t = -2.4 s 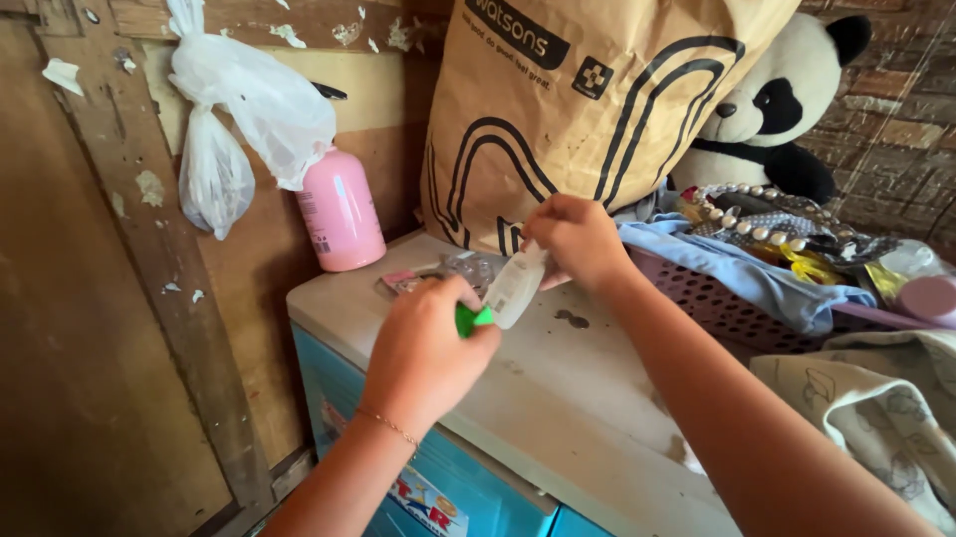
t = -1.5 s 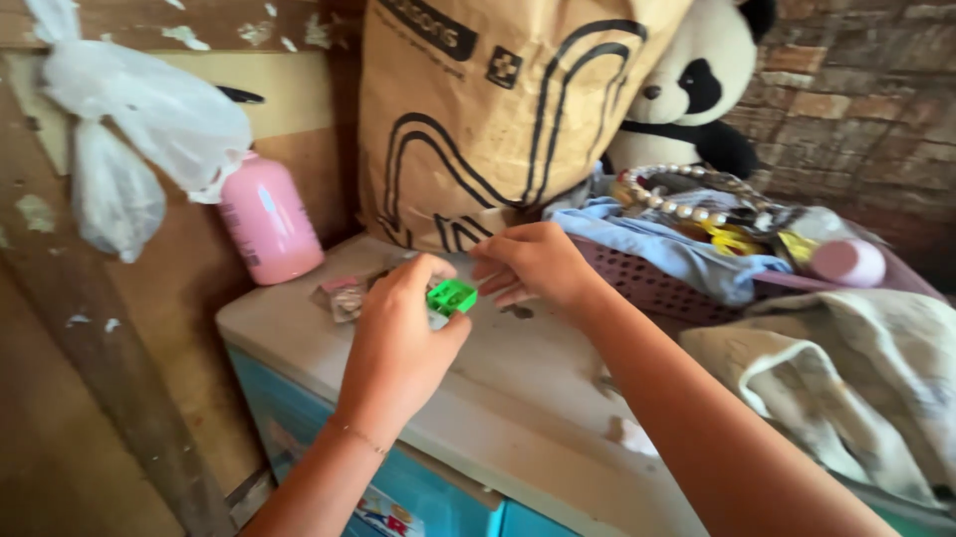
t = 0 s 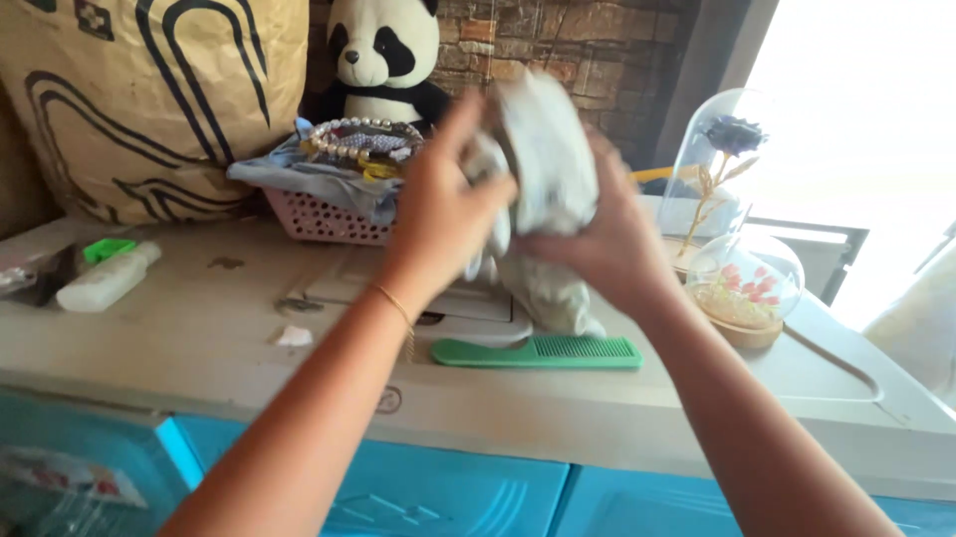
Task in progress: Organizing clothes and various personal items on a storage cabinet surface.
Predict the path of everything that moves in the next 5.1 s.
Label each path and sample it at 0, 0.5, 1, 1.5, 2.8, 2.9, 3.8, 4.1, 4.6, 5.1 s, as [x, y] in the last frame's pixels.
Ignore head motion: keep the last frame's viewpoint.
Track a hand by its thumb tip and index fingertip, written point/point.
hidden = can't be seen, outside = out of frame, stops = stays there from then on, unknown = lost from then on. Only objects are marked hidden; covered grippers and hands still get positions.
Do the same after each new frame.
patterned cream cloth: [535, 194] [192, 151] [195, 247] [370, 313] [316, 304] [317, 302] [312, 306] [310, 300] [329, 261] [318, 252]
thin metal hairpin: hidden hidden hidden hidden hidden hidden [28, 266] [9, 290] hidden hidden
left hand: [506, 177]/[495, 90] [167, 120]/[75, 43] [210, 194]/[177, 137] [234, 277]/[243, 274] [239, 299]/[240, 297] [232, 299]/[238, 299] [26, 274]/[32, 257] outside/[14, 281] [254, 303]/[277, 289] [292, 329]/[312, 320]
right hand: [513, 243]/[575, 124] [353, 133]/outside [243, 273]/[171, 87] [391, 293]/[369, 246] [343, 307]/[319, 221] [345, 308]/[322, 223] [335, 304]/[320, 224] [338, 308]/[323, 225] [370, 268]/[372, 184] [368, 264]/[385, 174]

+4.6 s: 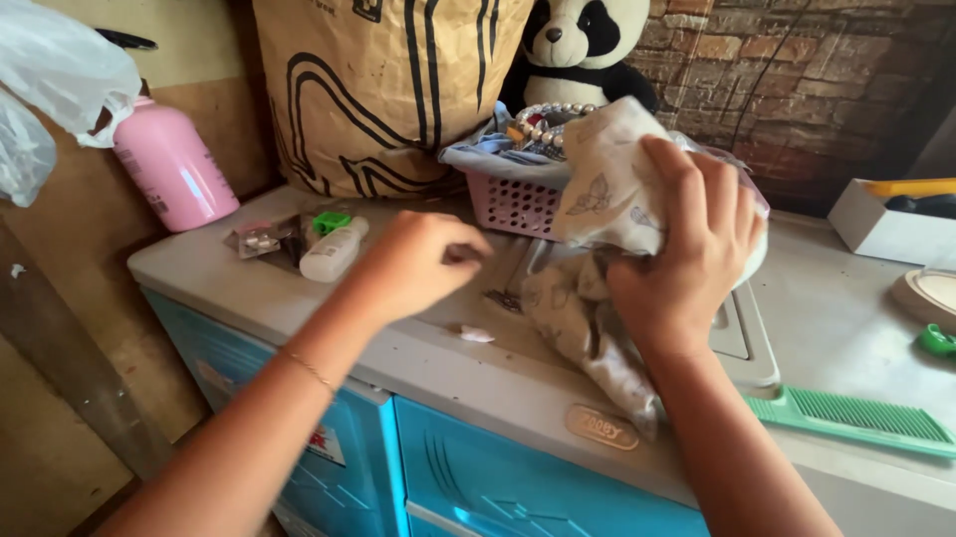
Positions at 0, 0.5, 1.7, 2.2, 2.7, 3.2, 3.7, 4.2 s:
patterned cream cloth: [612, 239] [610, 226] [458, 227] [487, 226] [482, 234] [538, 302] [517, 305] [548, 292]
small white plastic bottle: [335, 251] [335, 251] [335, 251] [352, 245] [364, 243] [363, 243] [361, 236] [374, 244]
small metal clip: [503, 301] [510, 280] [264, 202] hidden hidden hidden hidden hidden
left hand: [473, 265]/[494, 253] [504, 297]/[521, 290] [252, 210]/[270, 200] [367, 256]/[357, 232] [357, 262]/[342, 225] [350, 255]/[337, 239] [362, 250]/[351, 225] [374, 252]/[354, 208]
right hand: [622, 247]/[657, 145] [624, 242]/[688, 132] [454, 159]/[402, 93] [411, 214]/[400, 186] [406, 222]/[401, 206] [470, 273]/[457, 253] [482, 289]/[439, 274] [549, 277]/[464, 251]

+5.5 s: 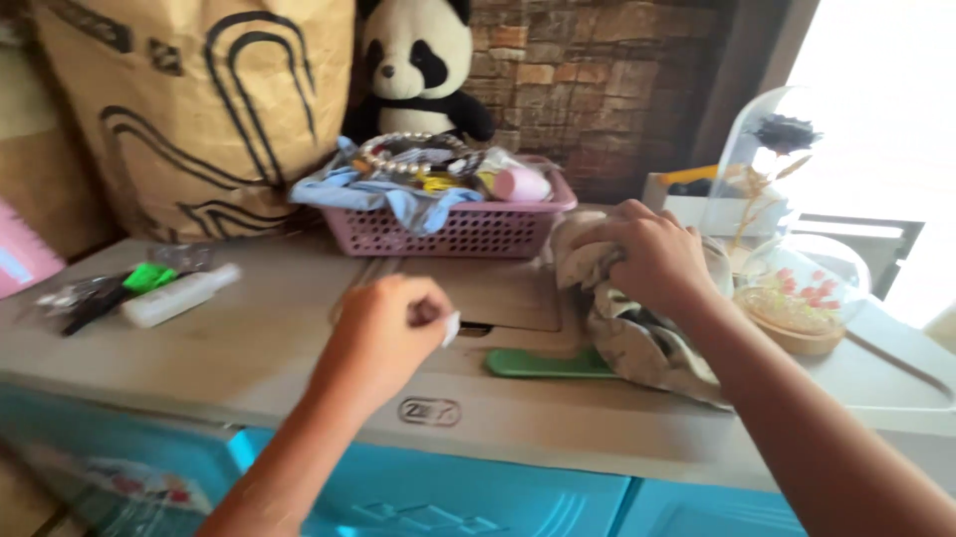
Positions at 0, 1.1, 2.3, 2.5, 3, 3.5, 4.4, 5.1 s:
patterned cream cloth: [639, 313] [575, 319] [484, 359] [484, 359] [556, 352] [596, 331] [593, 228] [647, 266]
green comb: [553, 364] [509, 383] [174, 344] [212, 324] [259, 289] stops
pink basket of accessories: [441, 209] [441, 209] [441, 209] [441, 209] [441, 209] [446, 197] [414, 186] [414, 181]
left hand: [439, 326]/[447, 319] [499, 409]/[490, 359] [132, 370]/[129, 371] [158, 353]/[165, 353] [401, 230]/[407, 223] [547, 221]/[534, 195] [435, 198]/[443, 179] [445, 195]/[450, 181]
right hand: [621, 269]/[582, 244] [574, 291]/[533, 246] [201, 339]/[183, 332] [218, 344]/[204, 339] [448, 305]/[483, 258] [612, 278]/[604, 202] [561, 190]/[560, 178] [595, 212]/[556, 201]

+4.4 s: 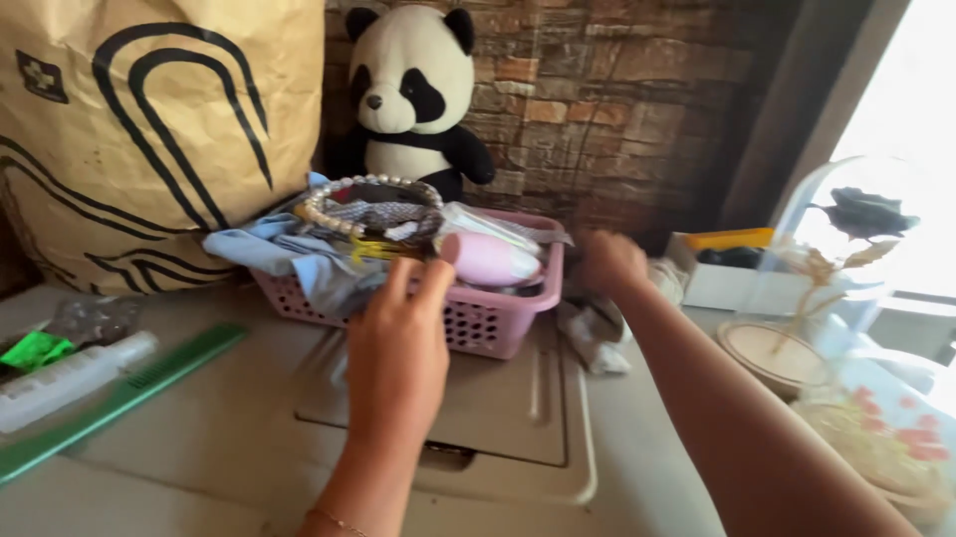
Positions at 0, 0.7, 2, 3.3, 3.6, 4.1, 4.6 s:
patterned cream cloth: [612, 313] [738, 422] [685, 379] [740, 414] [690, 357] [534, 323] [629, 397]
pink basket of accessories: [403, 276] [406, 276] [387, 297] [431, 299] stops
left hand: [439, 307]/[451, 282] [454, 305]/[464, 288] [555, 316]/[548, 298] [711, 423]/[674, 247] [631, 316]/[673, 215] [582, 424]/[531, 344] [670, 440]/[606, 405]
right hand: [579, 269]/[574, 251] [675, 349]/[610, 320] [664, 317]/[639, 268] [728, 349]/[624, 310] [692, 368]/[666, 211] [615, 340]/[555, 306] [818, 325]/[852, 211]

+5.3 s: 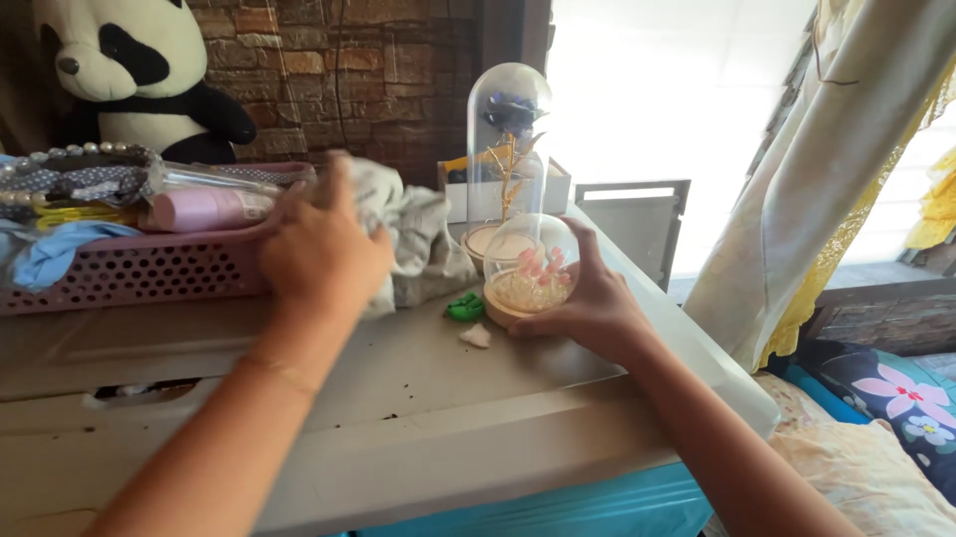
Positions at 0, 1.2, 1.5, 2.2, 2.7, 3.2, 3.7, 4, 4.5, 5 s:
patterned cream cloth: [391, 236] [334, 301] [339, 298] [393, 285] [391, 284] [400, 284] [435, 229] [465, 184] [468, 282] [474, 245]
small glass dome with pink flowers: [532, 273] [372, 178] [377, 189] [331, 199] stops
tall glass dome with dark rose: [505, 161] [505, 161] [505, 161] [447, 165] [456, 157] [457, 145] [538, 85] [579, 85] [560, 100] [572, 103]
left hand: [383, 230]/[335, 161] [329, 341]/[357, 300] [336, 342]/[365, 301] [406, 288]/[381, 249] [442, 308]/[402, 270] [431, 313]/[409, 279] [404, 211]/[398, 176] [454, 170]/[438, 148] [465, 275]/[505, 252] [448, 195]/[488, 190]
right hand: [507, 332]/[555, 217] [361, 229]/[421, 154] [368, 242]/[440, 140] [444, 246]/[504, 172] [439, 260]/[487, 202] [434, 238]/[485, 197] [483, 178]/[554, 149] [535, 175]/[607, 150] [512, 179]/[594, 150] [523, 169]/[605, 137]

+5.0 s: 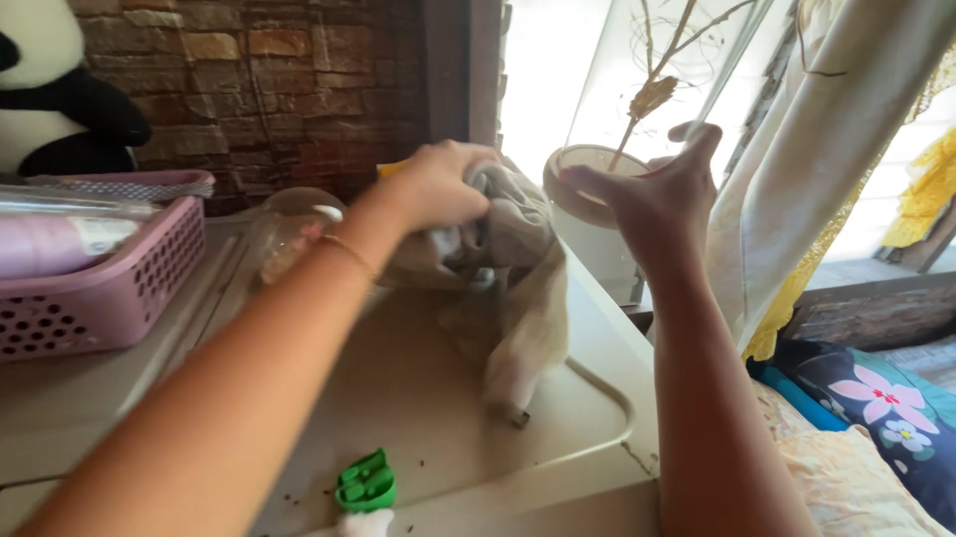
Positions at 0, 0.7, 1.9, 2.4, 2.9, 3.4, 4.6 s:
patterned cream cloth: [493, 261] [492, 289] [358, 324] [172, 260] [26, 461] [61, 471] [151, 464]
tall glass dome with dark rose: [654, 92] [666, 91] [552, 132] [500, 170] [433, 198] stops
round green plastic piece: [366, 483] [366, 483] [366, 483] [366, 483] [366, 483] [178, 455] outside
left hand: [465, 198]/[514, 193] [470, 227]/[527, 192] [302, 287]/[358, 214] [79, 227]/[120, 153] outside [67, 447]/[79, 415] [76, 414]/[65, 350]
right hand: [566, 175]/[675, 139] [575, 158]/[680, 144] [495, 231]/[558, 208] [445, 268]/[525, 227] [431, 243]/[428, 242] [264, 417]/[261, 377] outside

